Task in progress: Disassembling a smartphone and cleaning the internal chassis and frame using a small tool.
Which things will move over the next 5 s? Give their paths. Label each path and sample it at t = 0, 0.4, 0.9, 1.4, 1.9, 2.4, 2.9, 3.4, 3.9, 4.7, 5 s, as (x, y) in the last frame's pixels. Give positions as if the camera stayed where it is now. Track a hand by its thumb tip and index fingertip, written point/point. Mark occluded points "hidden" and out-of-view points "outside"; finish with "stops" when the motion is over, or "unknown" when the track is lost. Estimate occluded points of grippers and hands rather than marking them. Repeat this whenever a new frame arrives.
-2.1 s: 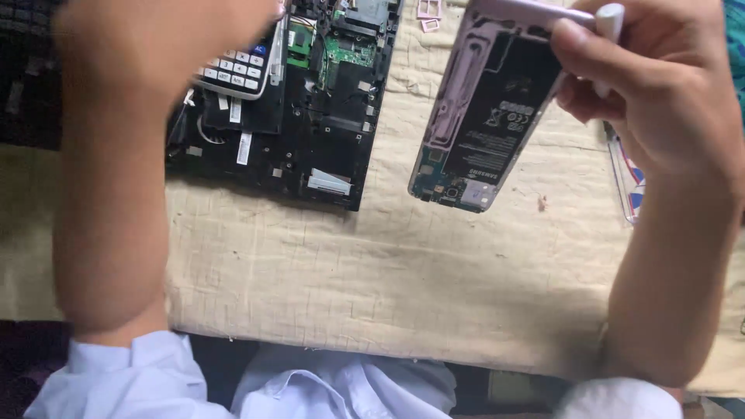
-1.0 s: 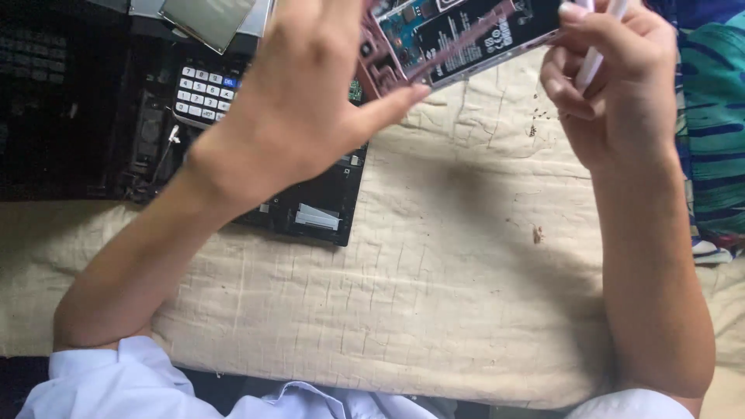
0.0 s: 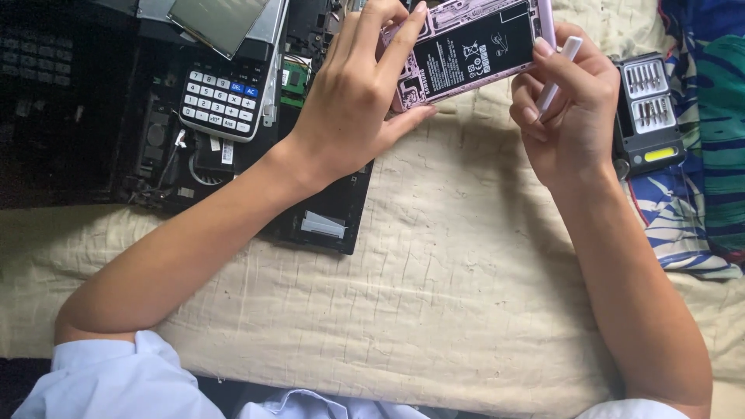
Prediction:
opened Samsung smartphone: (466, 52) (467, 49) (467, 52) (466, 52) (467, 50) (466, 50) (480, 51) (481, 54) (478, 63) (486, 72) (487, 71)
pink upper frame with camera cutout: (405, 76) (404, 72) (404, 75) (403, 75) (404, 76) (403, 75) (410, 83) (419, 97) (418, 104) (429, 101) (434, 109)
pink L-shaped lower frame: (518, 8) (523, 7) (520, 8) (520, 8) (524, 3) (523, 2) outside outside (522, 7) (525, 15) (520, 11)
small white screwdriver: (558, 76) (561, 74) (559, 74) (557, 75) (560, 75) (561, 75) (579, 71) (567, 87) (482, 138) (480, 146) (479, 148)
left hand: (435, 109)/(419, 8) (432, 104)/(414, 7) (437, 106)/(415, 11) (436, 107)/(412, 13) (438, 105)/(413, 9) (434, 107)/(415, 10) (453, 105)/(425, 6) (385, 72)/(426, 10) (412, 40)/(426, 11) (396, 41)/(408, 107) (424, 77)/(419, 123)
right hand: (534, 46)/(538, 45) (539, 44)/(543, 42) (538, 45)/(543, 44) (535, 47)/(539, 46) (541, 44)/(543, 44) (540, 47)/(544, 46) (567, 35)/(563, 42) (571, 29)/(568, 56) (475, 86)/(462, 135) (477, 109)/(461, 133) (477, 111)/(459, 127)

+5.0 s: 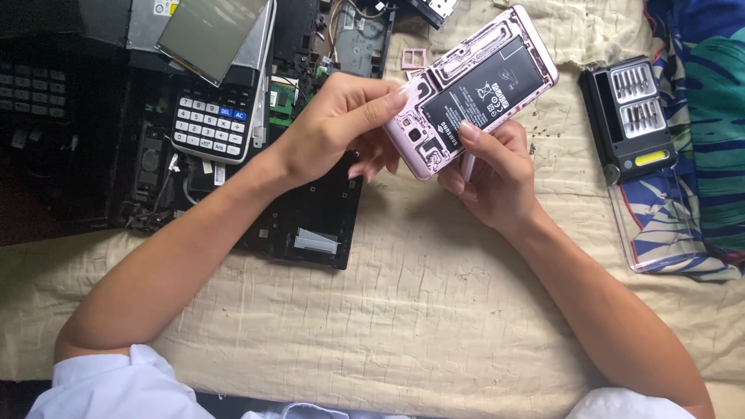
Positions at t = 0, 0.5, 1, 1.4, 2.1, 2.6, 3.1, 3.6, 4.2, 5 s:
opened Samsung smartphone: (470, 93) (479, 85) (478, 88) (479, 72) (451, 87) (460, 78) (452, 85) (455, 80) (442, 81) (457, 84)
pink upper frame with camera cutout: (420, 130) (428, 131) (429, 133) (432, 121) (408, 146) (416, 131) (431, 140) (434, 135) (432, 122) (428, 133)
pink L-shaped lower frame: (498, 35) (500, 20) (497, 22) (473, 19) (451, 25) (456, 20) (448, 19) (453, 16) (427, 28) (457, 18)
small white screwdriver: (468, 165) (457, 179) (454, 183) (452, 181) hidden hidden (458, 181) (461, 177) hidden hidden
left hand: (407, 104)/(406, 145) (406, 106)/(415, 150) (410, 114)/(419, 153) (408, 108)/(417, 148) (411, 175)/(393, 178) (418, 155)/(396, 166) (419, 148)/(370, 177) (423, 135)/(376, 159) (395, 92)/(399, 64) (421, 138)/(423, 104)
right hand: (464, 130)/(448, 144) (454, 154)/(434, 170) (445, 158)/(427, 169) (436, 154)/(428, 176) (418, 178)/(411, 202) (422, 165)/(444, 195) (445, 156)/(442, 178) (448, 151)/(447, 180) (472, 122)/(458, 166) (443, 156)/(454, 186)

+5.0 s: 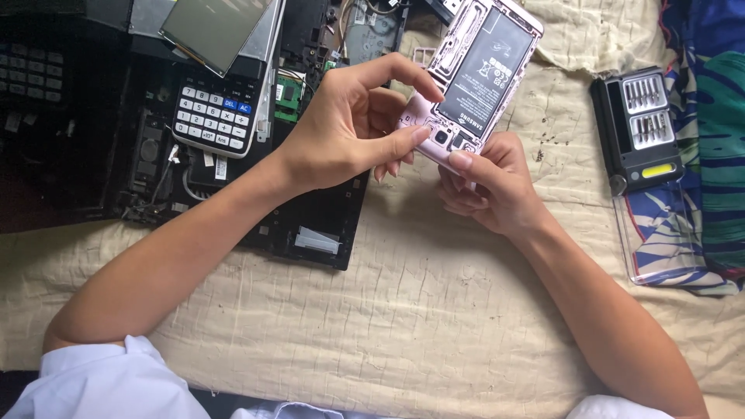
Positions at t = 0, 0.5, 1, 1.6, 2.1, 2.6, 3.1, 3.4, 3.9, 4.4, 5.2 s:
opened Samsung smartphone: (473, 86) (474, 83) (478, 86) (450, 79) (448, 71) (414, 68) (396, 75) (366, 83) (418, 105) (445, 94) (438, 103)
pink upper frame with camera cutout: (440, 135) (439, 137) (436, 136) (424, 127) (425, 129) (416, 135) (422, 141) (440, 127) (494, 141) (489, 104) (466, 112)
pink L-shaped lower frame: (477, 19) (482, 17) (493, 18) (444, 21) (428, 25) (369, 30) (343, 42) (289, 52) (320, 101) (378, 105) hidden
small white screwdriver: hidden hidden (478, 161) (462, 180) (462, 187) (460, 186) (489, 154) (487, 166) (571, 164) (556, 152) (536, 136)
left hand: (434, 140)/(438, 106) (431, 142)/(444, 134) (432, 138)/(442, 113) (421, 115)/(408, 22) (430, 132)/(417, 36) (429, 130)/(431, 108) (440, 138)/(437, 120) (431, 142)/(417, 121) (407, 122)/(382, 27) (423, 102)/(413, 86) (416, 103)/(413, 98)
right hand: (453, 159)/(462, 189) (459, 158)/(448, 190) (449, 162)/(452, 192) (467, 145)/(432, 172) (446, 155)/(458, 192) (453, 143)/(437, 175) (468, 130)/(452, 167) (451, 155)/(456, 139) (531, 142)/(529, 116) (517, 92)/(525, 68) (486, 102)/(511, 98)

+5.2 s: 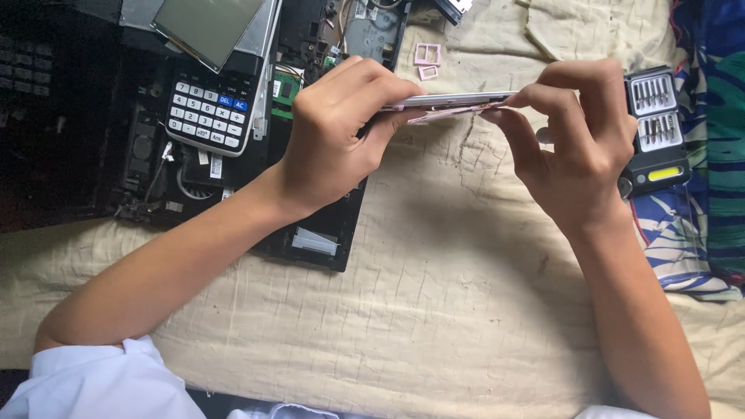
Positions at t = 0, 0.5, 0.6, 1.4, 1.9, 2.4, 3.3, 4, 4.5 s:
opened Samsung smartphone: (442, 100) (445, 110) (444, 114) (433, 68) (414, 56) (433, 77) (456, 86) (449, 93) (450, 96)
pink upper frame with camera cutout: (471, 111) (468, 122) (467, 130) (477, 114) (467, 123) (522, 88) (518, 71) (509, 74) (522, 79)
pink L-shaped lower frame: hidden hidden hidden hidden (382, 103) (387, 129) (400, 137) (393, 149) (393, 151)
small white screwdriver: (544, 136) (518, 162) (517, 161) (525, 174) (523, 141) (627, 104) (602, 100) (582, 113) (583, 119)
left hand: (419, 100)/(416, 95) (421, 108)/(423, 106) (419, 108)/(425, 109) (413, 83)/(401, 66) (401, 58)/(384, 48) (400, 56)/(402, 50) (404, 69)/(428, 67) (412, 73)/(420, 76) (412, 75)/(413, 81)
right hand: (493, 100)/(519, 96) (464, 123)/(498, 109) (472, 110)/(501, 111) (480, 113)/(511, 125) (466, 151)/(476, 119) (537, 92)/(554, 56) (535, 62)/(558, 44) (520, 71)/(545, 44) (541, 76)/(521, 107)

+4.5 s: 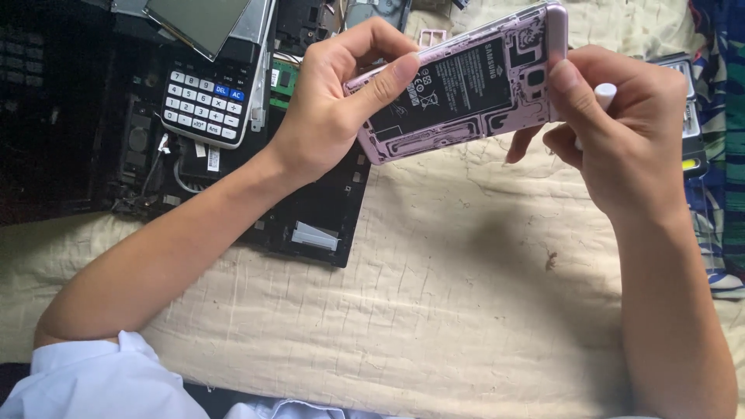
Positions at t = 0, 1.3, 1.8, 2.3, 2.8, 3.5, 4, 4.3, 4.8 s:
opened Samsung smartphone: (456, 86) (460, 199) (469, 237) (474, 227) (454, 193) (446, 192) (454, 160) (456, 153) (446, 122)
pink upper frame with camera cutout: (533, 68) (494, 185) (474, 242) (475, 233) (471, 180) (464, 177) (473, 124) (475, 115) (453, 62)
pink L-shaped lower frame: (396, 144) (459, 223) (456, 221) (453, 219) (450, 217) (440, 220) (452, 203) (460, 204) (461, 178)
small white screwdriver: (597, 111) (602, 221) (572, 284) (570, 266) (559, 203) (540, 209) (545, 174) (555, 156) (555, 179)
left hand: (416, 64)/(417, 70) (463, 189)/(446, 175) (455, 257)/(436, 238) (446, 245)/(440, 236) (411, 199)/(363, 196) (410, 202)/(359, 191) (412, 177)/(437, 171) (420, 168)/(428, 158) (428, 139)/(429, 143)
right hand: (554, 64)/(531, 97) (516, 214)/(514, 181) (492, 244)/(486, 243) (503, 256)/(498, 231) (499, 212)/(493, 192) (486, 222)/(469, 191) (487, 181)/(496, 194) (487, 189)/(468, 145) (491, 169)/(522, 65)

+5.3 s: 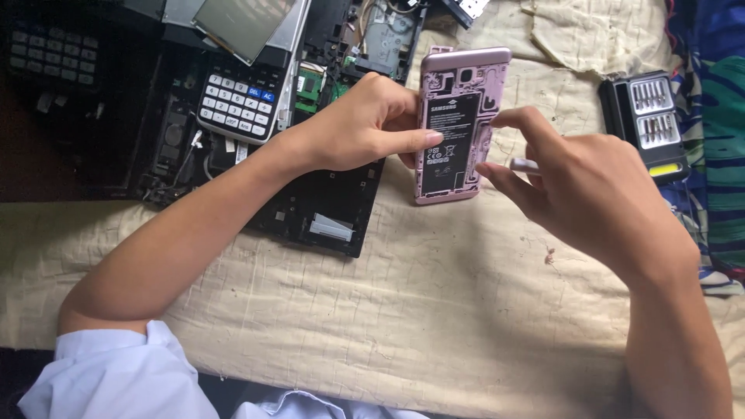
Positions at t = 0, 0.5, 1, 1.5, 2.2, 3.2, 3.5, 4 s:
opened Samsung smartphone: (458, 128) (460, 133) (460, 130) (459, 131) (458, 97) (421, 48) (422, 48) (434, 43)
pink upper frame with camera cutout: (466, 77) (469, 82) (469, 80) (466, 83) (469, 43) (442, 1) outside outside
pink L-shaped lower frame: (470, 178) (472, 184) (475, 185) (468, 228) (460, 233) (450, 175) (544, 158) (527, 80)
small white screwdriver: (525, 166) (521, 167) (523, 167) (528, 169) hidden hidden (617, 178) (602, 100)
left hand: (441, 143)/(444, 146) (443, 148)/(446, 149) (442, 149)/(440, 153) (440, 149)/(434, 156) (434, 97)/(446, 104) (398, 42)/outside (389, 27)/outside (429, 92)/(432, 9)
right hand: (485, 176)/(503, 130) (486, 176)/(504, 131) (484, 178)/(502, 126) (489, 184)/(504, 135) (493, 250)/(464, 221) (472, 223)/(470, 193) (583, 184)/(572, 155) (527, 107)/(541, 72)

